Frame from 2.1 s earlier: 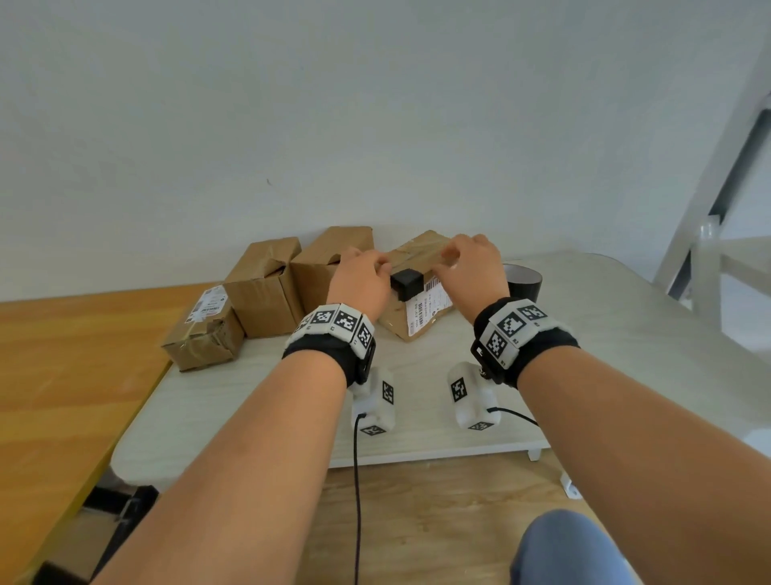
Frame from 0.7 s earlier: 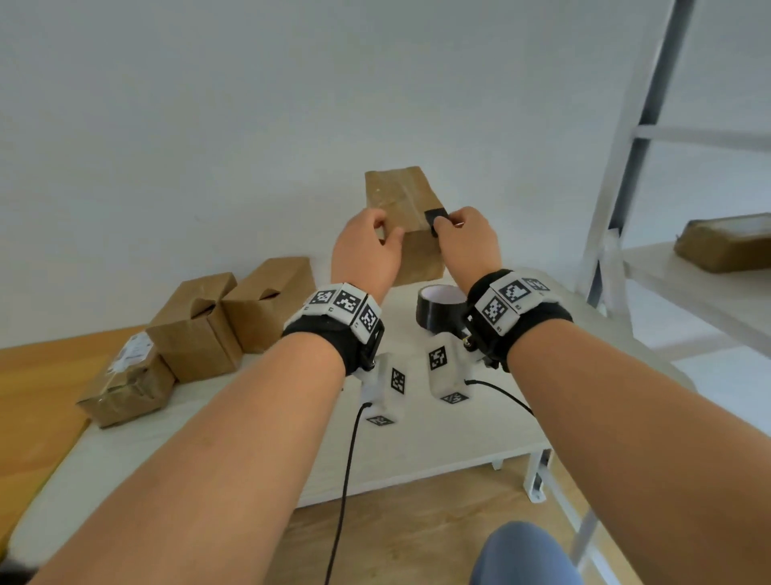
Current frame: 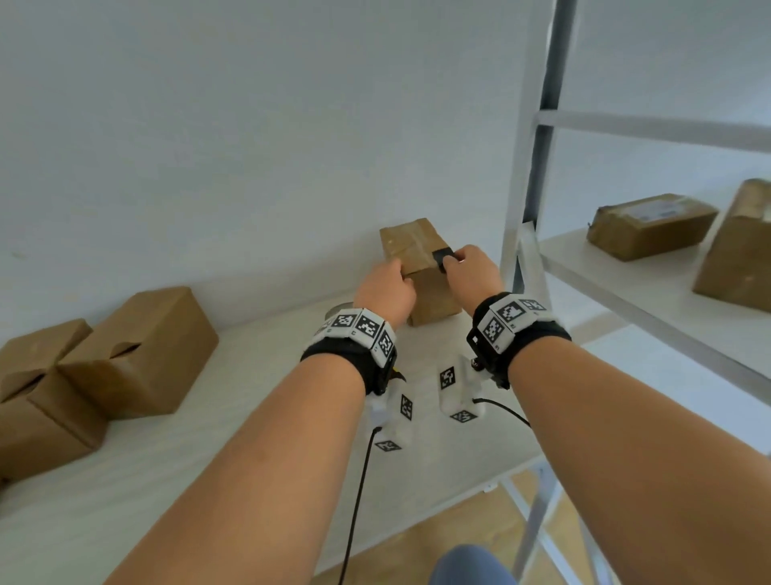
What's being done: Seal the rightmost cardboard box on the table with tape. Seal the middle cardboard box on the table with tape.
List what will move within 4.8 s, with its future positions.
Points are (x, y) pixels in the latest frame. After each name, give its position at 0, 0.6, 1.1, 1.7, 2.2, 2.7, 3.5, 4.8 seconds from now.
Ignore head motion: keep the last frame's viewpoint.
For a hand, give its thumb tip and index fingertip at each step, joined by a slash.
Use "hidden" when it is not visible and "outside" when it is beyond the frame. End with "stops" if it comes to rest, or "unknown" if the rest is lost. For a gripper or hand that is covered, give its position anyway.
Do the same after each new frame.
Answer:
cardboard box with clear tape and black corner patch: (420, 268) (410, 280) (420, 276) stops
plain oblong cardboard box: (145, 352) (145, 352) (145, 352) (156, 347) (181, 359) (206, 369) (195, 378) (137, 409)
left hand: (406, 277)/(403, 283) (348, 292)/(343, 265) (148, 338)/(161, 326) (81, 371)/(97, 360) (148, 359)/(149, 367) (189, 358)/(209, 349) (191, 358)/(209, 342) (173, 359)/(166, 388)
right hand: (452, 254)/(453, 257) (409, 250)/(414, 235) (258, 293)/(259, 269) (175, 337)/(186, 314) (207, 349)/(195, 356) (214, 332)/(227, 359) (216, 348)/(240, 356) (195, 354)/(189, 349)

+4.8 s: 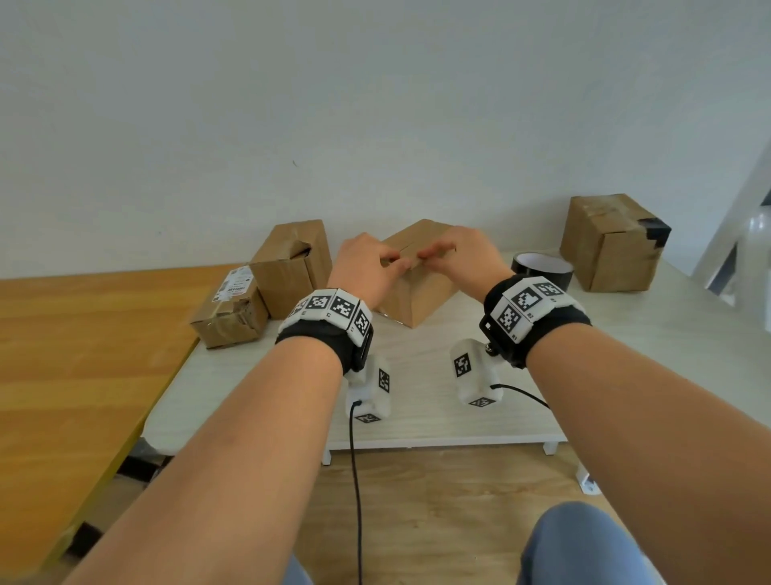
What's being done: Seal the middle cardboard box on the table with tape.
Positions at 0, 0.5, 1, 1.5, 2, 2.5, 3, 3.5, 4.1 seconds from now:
plain oblong cardboard box: (414, 273) (452, 262) (412, 256) stops
roll of black tape: (542, 271) (542, 271) (543, 275) (508, 249) (491, 254) (489, 256) (494, 255) (491, 251) (501, 265)
left hand: (409, 256)/(399, 276) (421, 241)/(436, 233) (465, 268)/(472, 271) (471, 242)/(468, 255) (460, 237)/(463, 250) (460, 241)/(471, 240) (466, 242)/(465, 235) (454, 234)/(455, 235) (463, 245)/(470, 256)
right hand: (422, 256)/(414, 253) (530, 253)/(523, 238) (564, 273)/(533, 260) (528, 254)/(514, 252) (498, 257)/(491, 252) (494, 262)/(489, 256) (501, 263)/(494, 255) (493, 258)/(489, 251) (497, 255)/(495, 254)

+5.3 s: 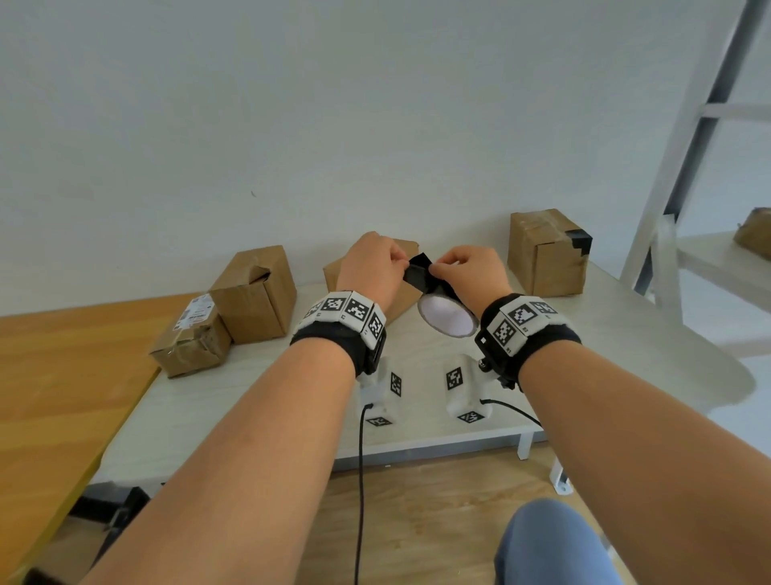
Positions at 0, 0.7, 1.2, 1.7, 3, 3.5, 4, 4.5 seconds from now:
plain oblong cardboard box: (349, 275) (383, 282) (393, 288) (383, 291) stops
roll of black tape: (447, 308) (443, 309) (452, 309) (439, 306) (423, 301) (424, 307) (426, 315) (424, 316)
left hand: (398, 250)/(398, 256) (381, 291)/(370, 274) (388, 282)/(378, 271) (402, 258)/(400, 265) (370, 266)/(360, 277) (369, 275)/(350, 271) (372, 277)/(368, 277) (372, 272)/(395, 270)
right hand: (437, 266)/(435, 272) (436, 267)/(431, 272) (446, 266)/(443, 271) (424, 262)/(428, 268) (404, 271)/(421, 282) (397, 275)/(420, 284) (397, 281)/(420, 290) (401, 277)/(424, 290)

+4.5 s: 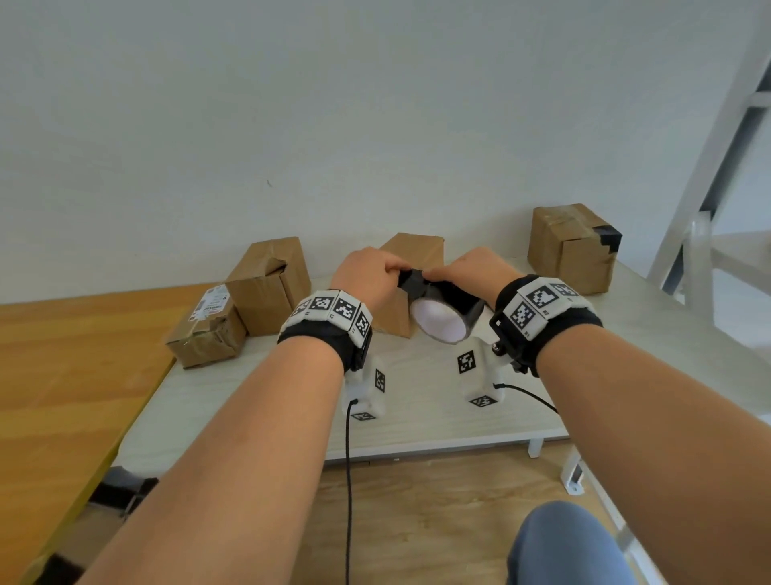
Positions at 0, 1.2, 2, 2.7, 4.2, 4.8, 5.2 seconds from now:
plain oblong cardboard box: (402, 285) (391, 285) (389, 287) (387, 265) (386, 258) stops
roll of black tape: (445, 312) (438, 308) (433, 311) (450, 280) stops
black and yellow utility knife: hidden hidden hidden (479, 291) (442, 283) (427, 274) (445, 280)
left hand: (392, 266)/(415, 265) (392, 266)/(405, 274) (385, 266)/(402, 276) (408, 258)/(413, 255) (396, 261)/(405, 259) stops
right hand: (421, 272)/(444, 286) (416, 281)/(434, 285) (437, 284)/(410, 284) (492, 279)/(486, 283) (441, 274)/(430, 281) (432, 257)/(437, 267) (433, 271)/(437, 275)

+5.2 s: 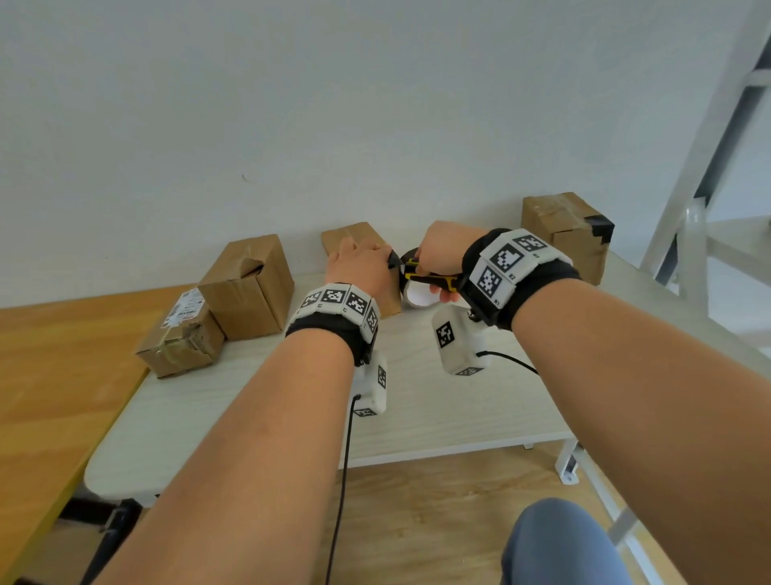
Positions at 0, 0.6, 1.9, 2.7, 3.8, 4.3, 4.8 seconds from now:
plain oblong cardboard box: (363, 258) (363, 258) (365, 269) (364, 276) (402, 279) (391, 274) (388, 275)
roll of black tape: (419, 283) (419, 283) (419, 283) (427, 284) (481, 290) (502, 277) (502, 277)
black and yellow utility knife: (429, 279) (448, 284) (492, 314) hidden (483, 322) stops
left hand: (378, 260)/(387, 256) (374, 260)/(387, 250) (364, 253)/(381, 250) (368, 254)/(383, 257) (395, 253)/(406, 254) (383, 264)/(401, 276) (379, 258)/(399, 266)
right hand: (417, 269)/(421, 272) (434, 278)/(436, 280) (481, 295)/(484, 307) (444, 265)/(440, 261) (482, 272)/(483, 278) (446, 277)/(422, 255) (430, 281)/(410, 272)

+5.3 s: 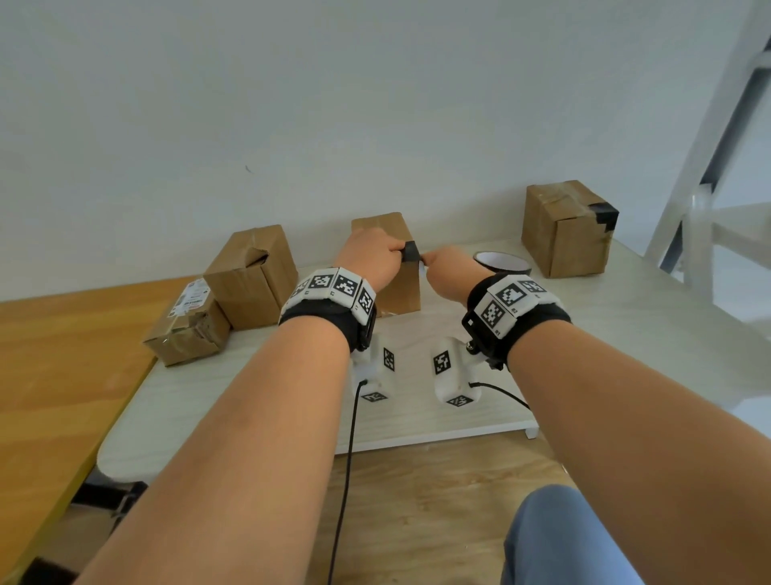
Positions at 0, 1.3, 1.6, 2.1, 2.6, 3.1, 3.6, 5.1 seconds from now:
left hand: (390, 249)/(393, 272) (404, 245)/(403, 259) (402, 248)/(400, 265) (410, 247)/(404, 269) (415, 258)/(406, 255) (400, 250)/(404, 242) (398, 246)/(403, 247) (377, 252)/(387, 235)
right hand: (441, 263)/(427, 262) (414, 265)/(423, 272) (405, 274)/(421, 268) (418, 286)/(419, 280) (445, 260)/(426, 259) (408, 256)/(418, 261) (409, 261)/(416, 265) (402, 240)/(408, 254)

